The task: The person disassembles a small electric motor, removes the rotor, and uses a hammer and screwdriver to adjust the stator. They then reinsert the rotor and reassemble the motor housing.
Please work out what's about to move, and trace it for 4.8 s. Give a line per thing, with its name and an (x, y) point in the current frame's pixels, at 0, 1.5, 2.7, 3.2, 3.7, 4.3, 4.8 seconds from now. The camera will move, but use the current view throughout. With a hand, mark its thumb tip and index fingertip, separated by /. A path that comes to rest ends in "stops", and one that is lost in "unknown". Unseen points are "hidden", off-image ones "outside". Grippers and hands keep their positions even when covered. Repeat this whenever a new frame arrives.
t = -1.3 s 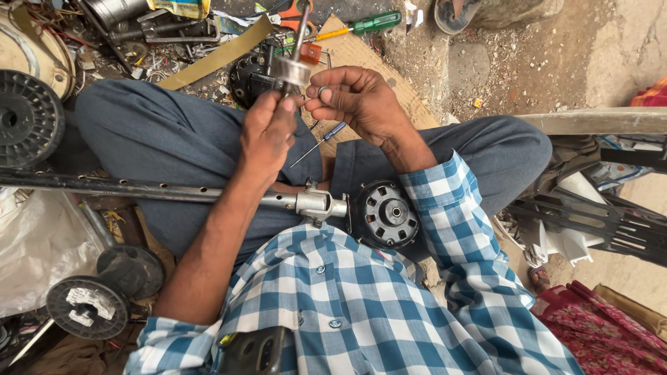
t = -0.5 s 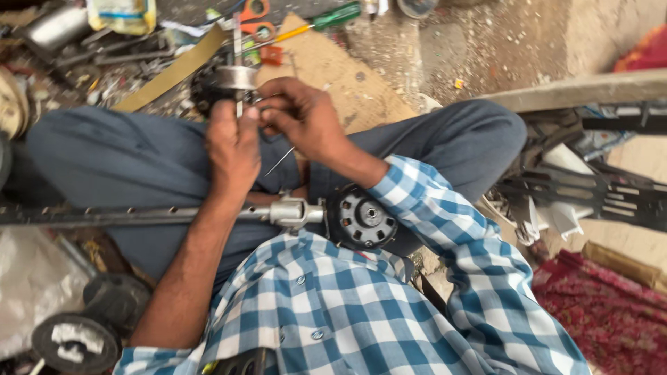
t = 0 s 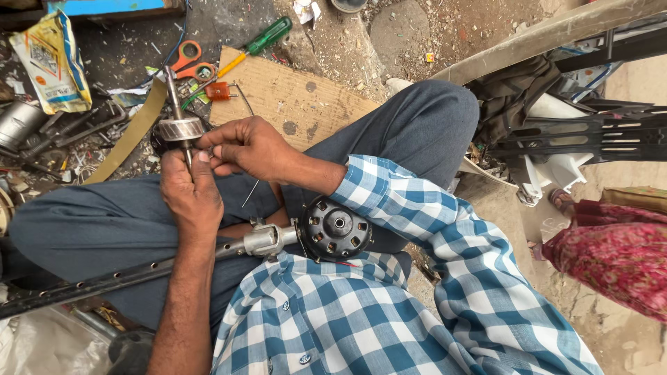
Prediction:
metal rotor with shaft: (180, 129) (181, 123) (215, 141) (212, 141) (207, 141) (210, 134) (215, 139)
left hand: (202, 153)/(198, 157) (201, 145)/(204, 153) (225, 159)/(226, 161) (223, 159)/(221, 161) (215, 158)/(212, 160) (216, 152)/(214, 159) (225, 153)/(224, 154)
right hand: (217, 150)/(203, 144) (211, 151)/(200, 140) (256, 74)/(251, 72) (246, 85)/(245, 74) (243, 92)/(230, 74) (242, 90)/(232, 85) (239, 110)/(231, 100)

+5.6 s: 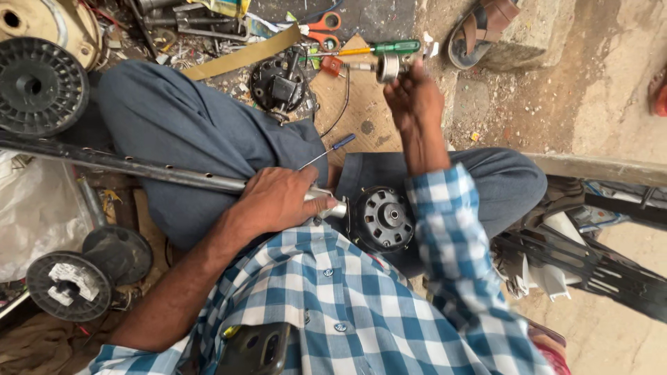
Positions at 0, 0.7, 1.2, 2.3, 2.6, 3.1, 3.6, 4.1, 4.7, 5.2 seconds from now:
metal rotor with shaft: (388, 69) (363, 4) (355, 15) stops
black motor housing on a metal pole: (380, 219) (368, 207) (356, 136) (353, 136) (361, 137) (361, 146) (366, 143) (371, 141) (366, 139) (356, 144)
hollow steel cylinder: hidden hidden hidden hidden hidden (321, 187) (313, 134) (324, 140) (308, 163) (243, 121)
left hand: (330, 201)/(303, 187) (328, 222)/(316, 181) (308, 154)/(286, 109) unknown
right hand: (423, 52)/(403, 60) outside (418, 91)/(374, 96) (382, 125)/(356, 106) (386, 124)/(354, 111) (379, 128)/(354, 107) (376, 140)/(353, 104) (373, 150)/(355, 111) (374, 142)/(353, 112) (377, 134)/(359, 111)

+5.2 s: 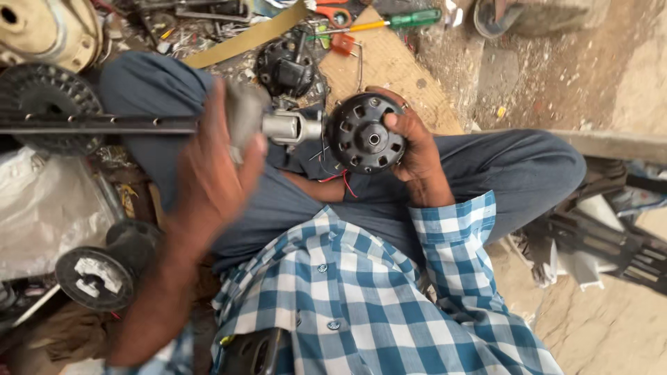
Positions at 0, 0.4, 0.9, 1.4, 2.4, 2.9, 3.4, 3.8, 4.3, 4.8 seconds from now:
metal rotor with shaft: outside outside hidden hidden hidden hidden (346, 12) (309, 174) (350, 164) hidden
black motor housing on a metal pole: (366, 133) (364, 136) (361, 142) (357, 151) (366, 152) (360, 150) (358, 148) (361, 146) (365, 148) (365, 143)
hollow steel cylinder: (245, 115) (212, 53) (206, 50) (201, 47) stops
left hand: (258, 145)/(215, 88) (204, 64)/(205, 41) (256, 57)/(243, 26) (343, 188)/(344, 113) unknown
right hand: (390, 119)/(371, 93) (393, 119)/(371, 93) (390, 122)/(365, 97) (417, 118)/(377, 99) (409, 144)/(369, 127) (401, 140)/(366, 122) (399, 135)/(362, 120) (404, 137)/(364, 123) (405, 140)/(371, 121) (403, 138)/(371, 121)

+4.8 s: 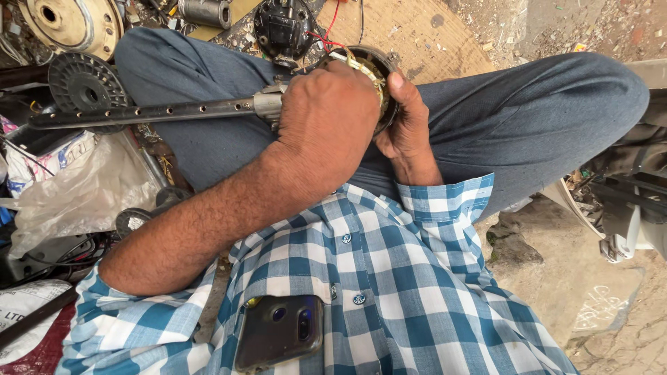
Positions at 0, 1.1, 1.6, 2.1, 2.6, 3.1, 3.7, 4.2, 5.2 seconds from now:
metal rotor with shaft: hidden hidden hidden hidden (340, 77) (231, 126) (219, 83) (224, 76) (278, 78)
black motor housing on a metal pole: (360, 89) (360, 92) (359, 93) (357, 88) (356, 93) (349, 92) (358, 73) (367, 15) outside
left hand: (351, 103)/(343, 91) (361, 106)/(360, 92) (347, 112)/(353, 88) (356, 92)/(351, 82) (330, 112)/(326, 62) (232, 142)/(228, 104) (198, 101)/(204, 70) (217, 89)/(208, 58) (282, 88)/(273, 61)
right hand: (399, 77)/(367, 63) (398, 78)/(366, 71) (391, 77)/(359, 69) (393, 75)/(362, 70) (391, 74)/(357, 64) (389, 76)/(358, 66) (370, 74)/(375, 47) (375, 16)/outside unknown

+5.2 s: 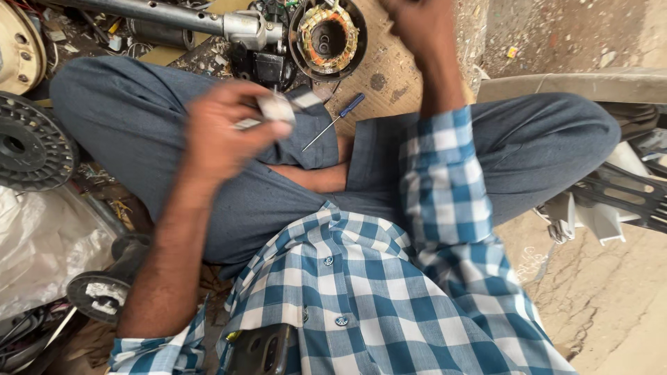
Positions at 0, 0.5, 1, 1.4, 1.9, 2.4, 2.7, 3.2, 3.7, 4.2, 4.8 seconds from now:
metal rotor with shaft: (275, 110) (346, 88) (339, 101) stops
green-handled screwdriver with yellow shaft: hidden hidden outside (393, 106) (389, 101) (367, 97) (363, 103) (371, 101) (364, 102) (330, 121) (327, 120)
wooden-handled hammer with yellow cutters: hidden (126, 201) hidden hidden hidden (84, 247) (197, 144) (245, 51) (269, 51) (329, 61) (355, 26)
black plastic spool with white label: (112, 283) (112, 283) (112, 283) (112, 283) (112, 283) (152, 273) (108, 217) stops
left hand: (286, 124)/(271, 93) (347, 86)/(344, 66) (148, 183)/(113, 181) (111, 169)/(104, 159) (137, 206)/(101, 206) (75, 248)/(80, 237) (204, 165)/(208, 134) (264, 56)/(261, 27) (291, 61)/(280, 14) (316, 80)/(321, 41) (334, 63)/outside

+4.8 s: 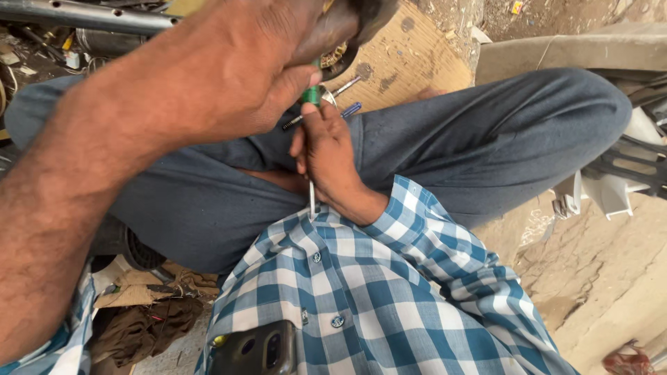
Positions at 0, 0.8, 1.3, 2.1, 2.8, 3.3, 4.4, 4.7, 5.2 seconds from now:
green-handled screwdriver with yellow shaft: (311, 120) (275, 132) (273, 121) (345, 37) (367, 39) outside outside outside outside
wooden-handled hammer with yellow cutters: (323, 33) (358, 33) (378, 33) (215, 101) (237, 95) (223, 98) (204, 28) (252, 11) (248, 83)
right hand: (310, 103)/(297, 107) (278, 90)/(268, 93) (275, 86)/(264, 86) (351, 47)/(344, 29) (382, 45)/(364, 21) outside outside outside outside

